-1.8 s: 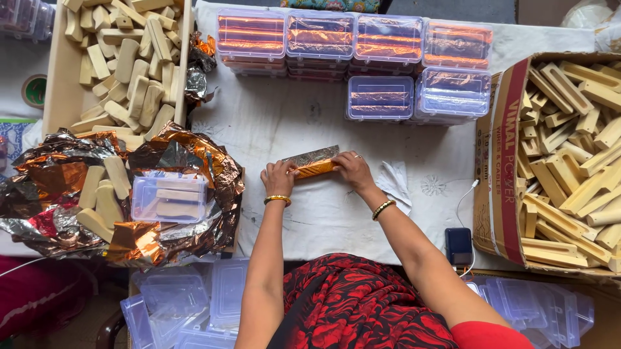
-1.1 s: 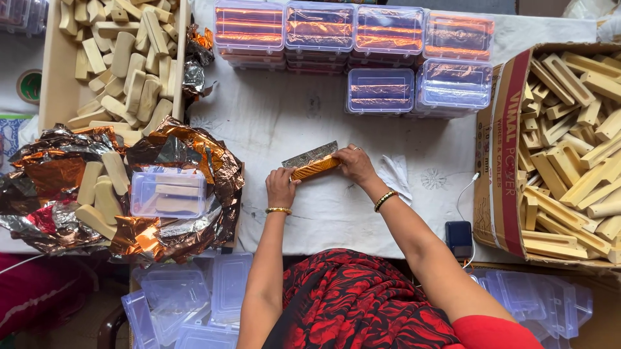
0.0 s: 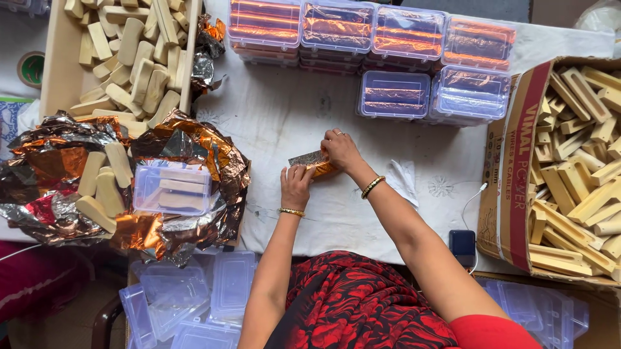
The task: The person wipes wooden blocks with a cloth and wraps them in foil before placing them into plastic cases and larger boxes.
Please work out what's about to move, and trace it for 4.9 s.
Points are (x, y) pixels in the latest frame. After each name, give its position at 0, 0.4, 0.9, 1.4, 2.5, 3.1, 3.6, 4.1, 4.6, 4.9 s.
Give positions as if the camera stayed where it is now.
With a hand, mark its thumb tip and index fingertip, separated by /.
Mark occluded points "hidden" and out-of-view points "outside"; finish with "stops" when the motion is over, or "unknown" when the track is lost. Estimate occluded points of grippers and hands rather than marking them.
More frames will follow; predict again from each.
copper foil-wrapped block: (319, 168) (320, 166) (324, 171) (323, 173) (416, 108) (374, 156) (348, 171) (365, 167) (363, 169) (378, 178)
clear lidded plastic case: (394, 95) (394, 95) (394, 95) (394, 95) (392, 97) (363, 146) (351, 162) (350, 162) (347, 167) (349, 170)
left hand: (312, 179)/(314, 167) (314, 178)/(313, 167) (313, 179)/(314, 172) (314, 176)/(313, 162) (371, 108)/(360, 94) (335, 158)/(330, 139) (329, 175)/(321, 162) (330, 177)/(321, 164) (328, 179)/(317, 165) (323, 154)/(313, 144)
right hand: (326, 150)/(325, 151) (332, 150)/(329, 152) (337, 160)/(333, 163) (337, 179)/(333, 165) (413, 126)/(418, 118) (376, 172)/(376, 165) (352, 186)/(352, 180) (366, 180)/(366, 176) (365, 183)/(368, 177) (382, 189)/(392, 179)

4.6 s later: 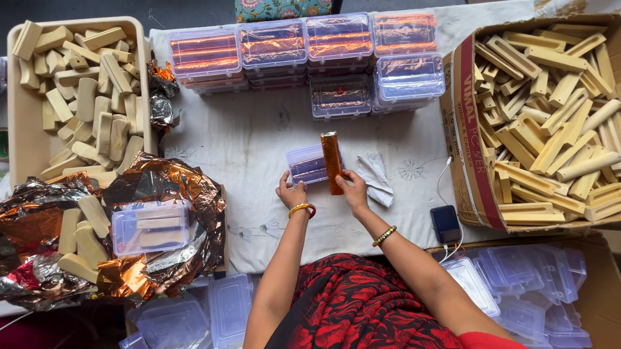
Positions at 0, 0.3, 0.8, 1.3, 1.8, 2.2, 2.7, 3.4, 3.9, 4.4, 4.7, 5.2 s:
copper foil-wrapped block: (332, 164) (343, 166) (304, 147) (307, 150) (306, 152) (305, 153) (309, 151) (309, 151) (310, 150) (333, 87) (336, 69) (336, 69)
clear lidded plastic case: (314, 164) (314, 165) (309, 160) (309, 160) (309, 160) (309, 160) (311, 160) (310, 163) (312, 161) (333, 98) (336, 83) (335, 79)
left hand: (303, 181)/(289, 170) (291, 158)/(279, 150) (279, 134)/(268, 127) (292, 161)/(291, 149) (292, 161)/(290, 152) (294, 165)/(292, 156) (279, 158)/(288, 142) (299, 187)/(296, 171) (291, 174)/(274, 162) (310, 116)/(297, 98) (314, 106)/(305, 86) (287, 175)/(280, 150)
right hand: (337, 176)/(339, 170) (349, 176)/(356, 165) (325, 146)/(321, 137) (323, 150)/(319, 140) (322, 152)/(318, 142) (322, 160)/(321, 148) (343, 151)/(330, 138) (334, 178)/(330, 162) (336, 176)/(344, 153) (357, 117)/(370, 97) (354, 113)/(372, 92) (488, 112)/(490, 105)

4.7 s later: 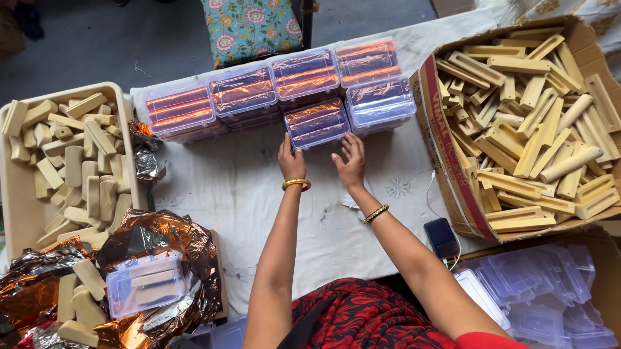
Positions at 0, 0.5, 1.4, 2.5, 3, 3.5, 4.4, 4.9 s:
grooved wooden block: hidden hidden hidden hidden (428, 134) (301, 223) (302, 215) (319, 205)
grooved wooden block: hidden hidden hidden hidden hidden (334, 229) (334, 210) (333, 204)
left hand: (298, 149)/(286, 131) (281, 217)/(272, 194) (291, 253)/(282, 227) (293, 255)/(281, 229) (302, 236)/(291, 220) (293, 217)/(299, 213) (327, 228)/(298, 211) (345, 224)/(324, 199)
right hand: (335, 153)/(348, 131) (463, 136)/(464, 130) (497, 156)/(498, 132) (460, 141)/(477, 118) (427, 140)/(426, 128) (312, 225)/(310, 205) (363, 234)/(346, 210) (362, 214)/(354, 202)

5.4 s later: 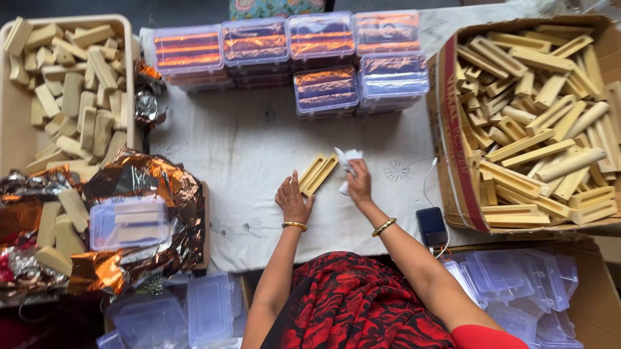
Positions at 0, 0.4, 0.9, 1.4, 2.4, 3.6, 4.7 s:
grooved wooden block: (310, 174) (311, 172) (303, 179) (302, 183) (309, 176) (306, 163) (289, 166)
grooved wooden block: (321, 176) (325, 172) (309, 187) (309, 189) (315, 185) hidden (296, 168)
white cloth: (347, 165) (303, 183) (319, 162) (318, 159) (329, 152) (314, 156) (303, 160)
left hand: (313, 197)/(294, 171) (311, 201)/(292, 182) (308, 197)/(289, 176) (307, 201)/(291, 185) (307, 201)/(291, 186) (305, 176)/(310, 167) (288, 170)/(291, 158)
right hand: (349, 173)/(347, 161) (309, 197)/(296, 179) (315, 177)/(312, 158) (311, 174)/(305, 160) (326, 165)/(319, 149) (311, 173)/(311, 165) (306, 168)/(301, 156)

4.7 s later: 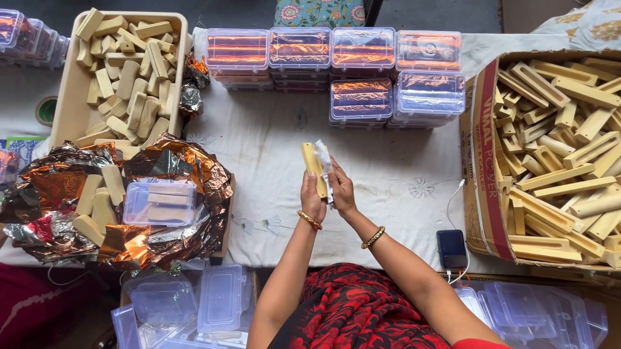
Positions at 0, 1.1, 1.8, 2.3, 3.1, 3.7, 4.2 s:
grooved wooden block: (312, 169) (301, 168) (325, 175) (330, 173) (327, 178) (335, 185) (334, 195)
grooved wooden block: (319, 172) (307, 157) (319, 183) (331, 174) (327, 179) (333, 194) (339, 208)
white cloth: (326, 166) (328, 168) (352, 163) (320, 179) (340, 173) (348, 156) (346, 165)
left hand: (311, 172)/(315, 161) (311, 177)/(318, 175) (304, 190)/(295, 173) (319, 199)/(317, 182) (336, 196)/(318, 185) (327, 187)/(335, 177) (340, 184)/(345, 187)
right hand: (328, 172)/(325, 160) (320, 180)/(322, 169) (344, 167)/(344, 161) (320, 183)/(321, 166) (335, 185)/(339, 170) (344, 152)/(332, 148) (348, 157)/(340, 154)

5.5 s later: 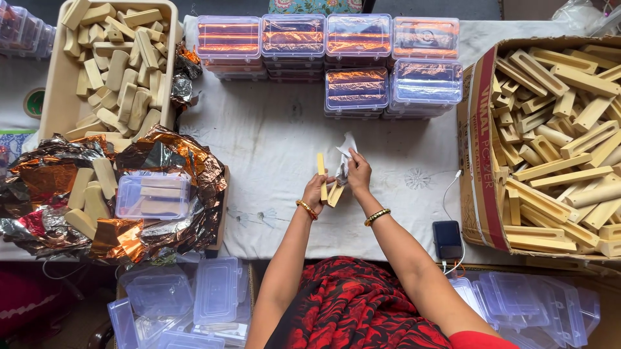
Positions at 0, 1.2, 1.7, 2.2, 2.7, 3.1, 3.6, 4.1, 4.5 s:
grooved wooden block: (322, 177) (302, 152) (288, 158) (291, 160) (327, 170) (301, 152) (324, 165) (293, 143) (327, 161)
white cloth: (344, 159) (320, 179) (331, 157) (328, 173) (329, 130) (318, 160) (329, 129) (319, 175) (342, 134)
left hand: (325, 174)/(328, 169) (299, 154)/(295, 144) (280, 158)/(281, 147) (279, 157)/(287, 147) (334, 176)/(337, 170) (305, 158)/(299, 147) (334, 175)/(322, 154) (309, 150)/(281, 132) (329, 171)/(331, 158)
right hand: (350, 158)/(350, 148) (319, 179)/(315, 167) (337, 163)/(334, 154) (335, 180)/(324, 170) (327, 137)/(325, 128) (318, 170)/(315, 151) (322, 139)/(320, 126) (315, 180)/(309, 173) (339, 139)/(331, 124)

